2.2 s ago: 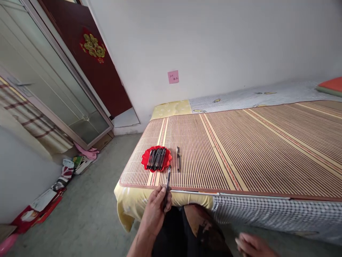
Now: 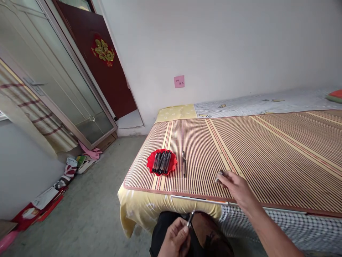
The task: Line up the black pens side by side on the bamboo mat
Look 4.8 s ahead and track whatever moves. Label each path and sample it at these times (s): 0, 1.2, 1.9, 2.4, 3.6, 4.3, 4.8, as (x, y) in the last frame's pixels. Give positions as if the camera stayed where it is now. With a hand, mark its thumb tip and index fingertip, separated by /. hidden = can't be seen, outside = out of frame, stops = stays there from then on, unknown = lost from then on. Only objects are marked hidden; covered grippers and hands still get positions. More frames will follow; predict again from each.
black pen: (190, 221) (175, 217) (176, 215) (176, 214) (176, 215) (175, 215) (184, 222)
clear and black pen cap: (219, 177) (190, 158) (188, 156) stops
left hand: (188, 226)/(188, 232) (175, 219)/(178, 226) (174, 220)/(177, 225) (174, 220)/(177, 225) (174, 220)/(177, 224) (174, 219)/(177, 224) (186, 230)/(182, 230)
right hand: (216, 173)/(217, 177) (196, 161)/(190, 155) (191, 158)/(187, 156) (188, 158)/(185, 155) (186, 157)/(184, 154) (191, 159)/(188, 157) (188, 213)/(188, 218)

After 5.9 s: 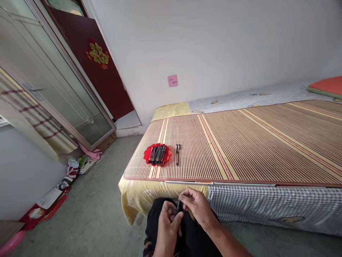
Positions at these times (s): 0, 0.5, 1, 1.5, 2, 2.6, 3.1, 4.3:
black pen: (180, 208) (179, 208) (180, 211) (182, 215) (180, 220) (178, 206) (178, 207) (177, 203)
thin pen refill: hidden hidden hidden hidden (201, 188) (190, 195) (191, 199) hidden
left hand: (182, 209)/(176, 213) (183, 209)/(180, 217) (181, 209)/(183, 220) (182, 210)/(187, 222) (186, 217)/(184, 227) (186, 208)/(185, 218) (189, 212)/(186, 216) (181, 202)/(186, 210)
right hand: (178, 194)/(181, 199) (178, 197)/(180, 203) (179, 199)/(177, 204) (181, 201)/(179, 200) (205, 173)/(203, 171) (194, 183)/(189, 184) (193, 186)/(189, 186) (177, 195)/(178, 197)

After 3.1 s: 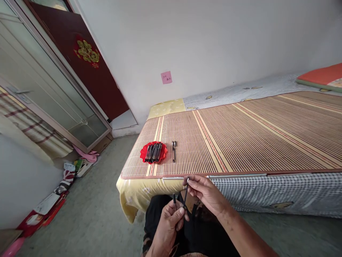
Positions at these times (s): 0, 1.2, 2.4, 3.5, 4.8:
black pen: (175, 203) (173, 199) (178, 157) stops
left hand: (185, 206)/(183, 210) (177, 198)/(183, 204) (161, 209)/(164, 209) stops
right hand: (187, 181)/(184, 181) (173, 191)/(175, 193) (177, 149)/(179, 150) (177, 163)/(174, 156) (180, 163)/(175, 156)

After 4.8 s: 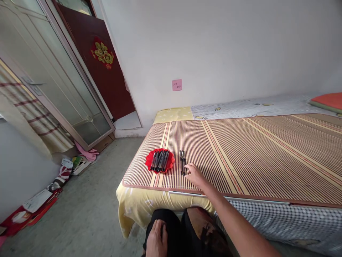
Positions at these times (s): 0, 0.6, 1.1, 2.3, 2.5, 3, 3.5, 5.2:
left hand: (163, 225)/(166, 226) (163, 225)/(166, 227) (163, 225)/(166, 226) (163, 225)/(166, 226) (163, 225)/(166, 227) (163, 225)/(166, 226) (171, 231)/(173, 233) (151, 164)/(151, 167)
right hand: (188, 175)/(183, 167) (186, 177)/(183, 168) (184, 175)/(182, 168) (189, 175)/(183, 166) (189, 175)/(182, 166) (193, 177)/(187, 172) (193, 220)/(192, 221) unknown

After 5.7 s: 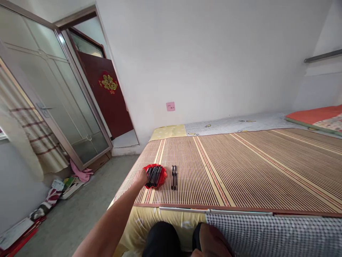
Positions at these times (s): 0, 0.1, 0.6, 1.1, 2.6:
black pen: (148, 176) (147, 174) (177, 218) (199, 254) outside
clear and black pen cap: hidden hidden (179, 200) (203, 232) (217, 217)
left hand: (151, 169)/(147, 170) (149, 169)/(146, 171) (179, 231)/(178, 223) outside outside

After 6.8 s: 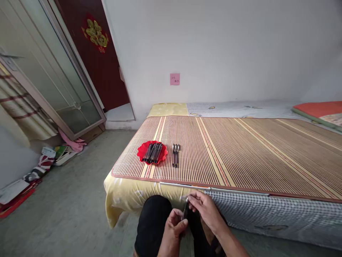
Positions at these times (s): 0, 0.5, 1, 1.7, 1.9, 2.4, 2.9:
black pen: (185, 211) (182, 217) (184, 222) (181, 224) (181, 223) (181, 222) (183, 226)
left hand: (187, 219)/(181, 218) (187, 223)/(179, 221) (183, 217)/(186, 227) (182, 217)/(185, 227) (182, 217)/(184, 226) (184, 220)/(184, 228) (184, 219)/(186, 229)
right hand: (187, 196)/(187, 201) (183, 204)/(183, 207) (185, 202)/(183, 205) (183, 209)/(179, 212) (182, 210)/(180, 214) (182, 211)/(179, 213) (184, 213)/(182, 214)

